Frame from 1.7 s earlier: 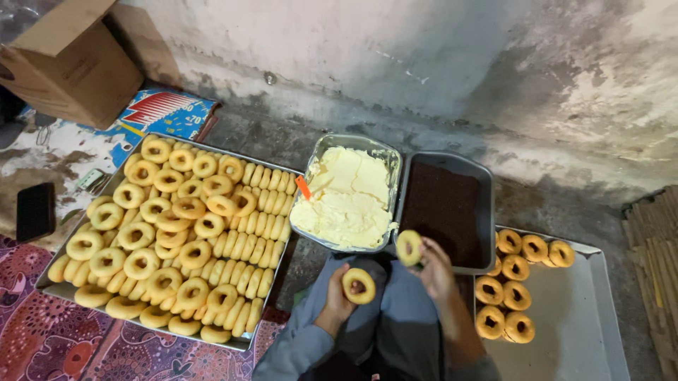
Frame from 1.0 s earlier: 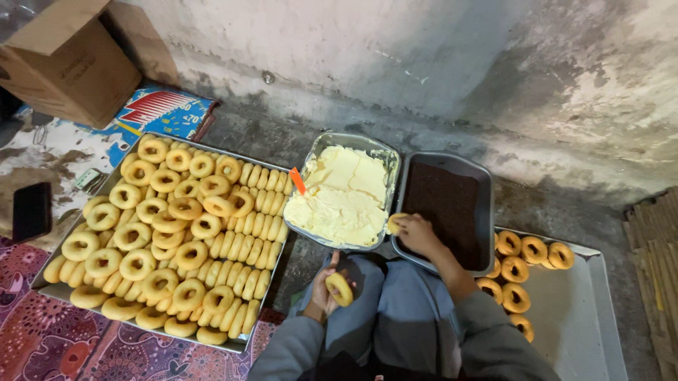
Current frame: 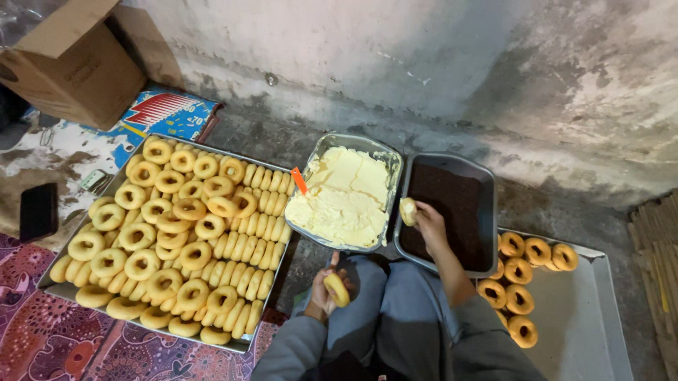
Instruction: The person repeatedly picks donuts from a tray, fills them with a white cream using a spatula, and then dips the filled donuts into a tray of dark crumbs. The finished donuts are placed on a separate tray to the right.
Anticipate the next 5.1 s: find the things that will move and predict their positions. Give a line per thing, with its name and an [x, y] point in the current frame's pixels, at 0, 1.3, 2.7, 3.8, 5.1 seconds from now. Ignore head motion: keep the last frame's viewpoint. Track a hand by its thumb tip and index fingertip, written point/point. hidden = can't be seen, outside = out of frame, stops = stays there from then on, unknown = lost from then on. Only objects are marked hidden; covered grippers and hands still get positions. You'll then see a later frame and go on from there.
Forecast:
ring donut: [336, 289] [339, 290] [331, 237] [323, 231] [354, 262]
ring donut: [408, 212] [375, 225] [379, 220] [377, 241] [380, 244]
left hand: [331, 271]/[337, 251] [335, 270]/[342, 256] [311, 232]/[329, 225] [300, 234]/[319, 223] [336, 252]/[354, 244]
right hand: [412, 212]/[412, 203] [388, 223]/[380, 214] [399, 225]/[389, 211] [382, 252]/[384, 232] [379, 265]/[376, 246]

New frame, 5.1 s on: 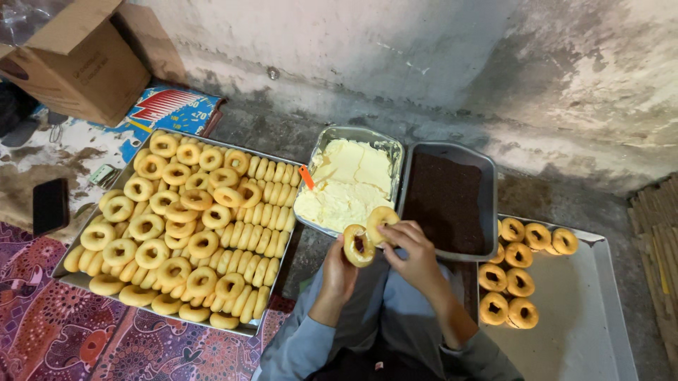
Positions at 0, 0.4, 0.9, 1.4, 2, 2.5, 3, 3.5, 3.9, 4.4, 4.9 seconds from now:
ring donut: [358, 246] [365, 248] [360, 251] [332, 231] [370, 235] [361, 246] [357, 246] [360, 241] [370, 246] [377, 243] [430, 220]
ring donut: [382, 224] [378, 222] [366, 233] [383, 230] [384, 233] [375, 224] [364, 235] [391, 238] [416, 221] [408, 232] [454, 226]
left hand: [339, 236]/[357, 228] [347, 239]/[364, 229] [342, 241]/[358, 231] [329, 239]/[331, 229] [374, 251]/[369, 240] [345, 242]/[358, 234] [342, 239]/[355, 229] [343, 241]/[356, 228] [349, 246]/[361, 235] [364, 242]/[375, 235] [430, 223]/[426, 218]
right hand: [382, 245]/[378, 226] [374, 249]/[372, 230] [371, 248]/[366, 231] [396, 231]/[392, 221] [397, 236]/[383, 226] [374, 246]/[371, 229] [379, 249]/[373, 235] [393, 258]/[387, 244] [415, 235]/[411, 218] [407, 251]/[404, 236] [464, 229]/[462, 225]

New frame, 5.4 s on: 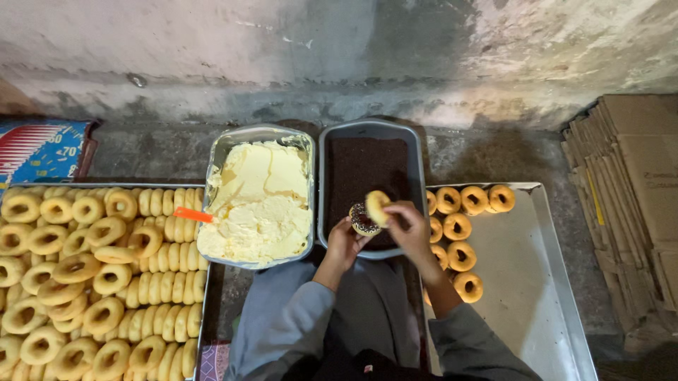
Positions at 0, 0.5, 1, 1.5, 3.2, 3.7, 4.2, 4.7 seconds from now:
ring donut: [363, 219] [400, 219] [527, 230] hidden hidden hidden hidden hidden
ring donut: [377, 207] [405, 212] [531, 223] [520, 201] stops
ring donut: hidden hidden hidden hidden [207, 305] [271, 294] [261, 277] [269, 275]
ring donut: hidden hidden hidden hidden [216, 311] [280, 292] [347, 266] [256, 277]
left hand: [349, 219]/[360, 214] [370, 216]/[370, 212] [186, 321]/[175, 314] [161, 363]/[146, 368] [219, 312]/[192, 306] [256, 289]/[257, 285] [281, 280]/[263, 278] [246, 275]/[267, 258]
right hand: [388, 219]/[386, 210] [421, 218]/[413, 212] [543, 220]/[540, 221] [533, 197]/[541, 210] [318, 297]/[330, 268] [291, 284]/[293, 280] [361, 265]/[365, 250] [275, 284]/[269, 269]

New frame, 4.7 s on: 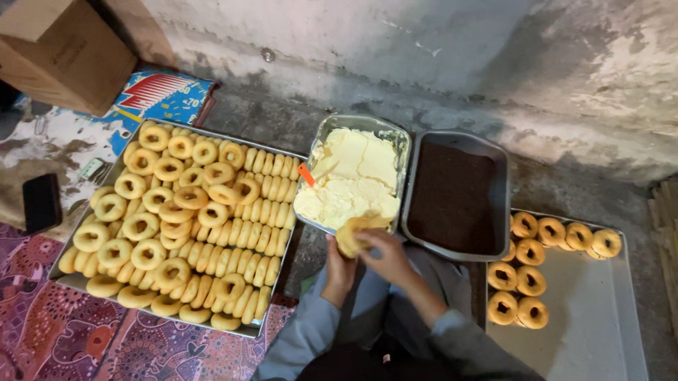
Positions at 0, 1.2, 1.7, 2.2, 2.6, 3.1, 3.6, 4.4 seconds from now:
ring donut: [347, 243] [336, 234] [346, 236] [366, 231] [361, 222] [408, 231] [440, 211] [545, 244]
ring donut: [357, 233] [359, 211] [355, 229] [394, 213] [385, 238] [446, 211] [472, 226] [548, 239]
left hand: [329, 238]/[347, 228] [321, 231]/[331, 222] [333, 229]/[350, 222] [355, 235]/[365, 221] [350, 231]/[359, 220] [396, 230]/[405, 227] [437, 212]/[434, 213] [435, 217]/[433, 209]
right hand: [364, 248]/[362, 233] [352, 228]/[351, 214] [367, 242]/[361, 227] [393, 221]/[395, 208] [390, 251]/[388, 238] [442, 221]/[444, 212] [492, 227]/[487, 220] [564, 242]/[560, 240]

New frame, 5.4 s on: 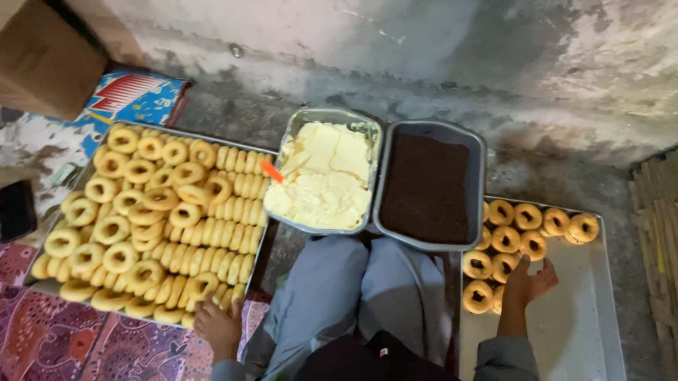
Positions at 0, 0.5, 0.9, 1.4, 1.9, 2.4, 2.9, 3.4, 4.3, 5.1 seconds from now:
ring donut: [202, 287] [203, 286] [128, 285] [309, 276] [291, 267] [277, 252] [290, 236] [298, 238] [317, 243] [418, 208]
ring donut: [145, 276] [145, 276] [147, 274] [336, 271] [342, 232] [321, 191] [322, 196] [329, 196] [321, 236] [442, 213]
left hand: [237, 297]/[206, 289] [215, 284]/[193, 295] [144, 266]/[121, 277] [308, 265]/[300, 262] [274, 257]/[293, 253] [258, 249]/[275, 240] [273, 232]/[288, 223] [280, 231]/[298, 224] [302, 231]/[322, 224] [415, 214]/[412, 208]
right hand: [527, 250]/[552, 253] [438, 265]/[450, 259] [423, 273]/[433, 264] [337, 266]/[337, 256] [333, 245]/[335, 233] [320, 205]/[313, 195] [320, 211]/[315, 201] [328, 209]/[322, 199] [330, 248]/[326, 236] [455, 216]/[452, 210]

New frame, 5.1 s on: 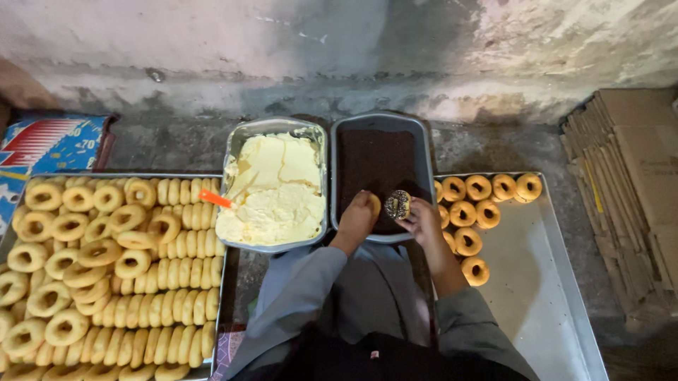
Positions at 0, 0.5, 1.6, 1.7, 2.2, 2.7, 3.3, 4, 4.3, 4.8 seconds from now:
ring donut: [398, 204] [379, 195] [488, 239] stops
ring donut: hidden hidden hidden hidden hidden [189, 336] [244, 316] [258, 289] [255, 264] [258, 259]
ring donut: hidden hidden hidden hidden hidden [201, 329] [268, 304] [263, 281] [270, 210] [267, 218]
left hand: [372, 212]/[368, 206] [361, 200]/[372, 196] [213, 340]/[174, 334] [213, 339]/[178, 332] [216, 353]/[195, 335] [198, 336]/[184, 337] [246, 315]/[238, 302] [234, 280]/[246, 274] [228, 265]/[246, 255] [237, 260]/[250, 245]
right hand: [411, 205]/[407, 199] [385, 206]/[385, 196] [490, 232]/[499, 240] [489, 232]/[511, 241] [409, 241]/[421, 233] [319, 272]/[320, 260] [289, 299]/[288, 276] [271, 290]/[262, 274] [270, 222]/[261, 214] [268, 238]/[260, 227]

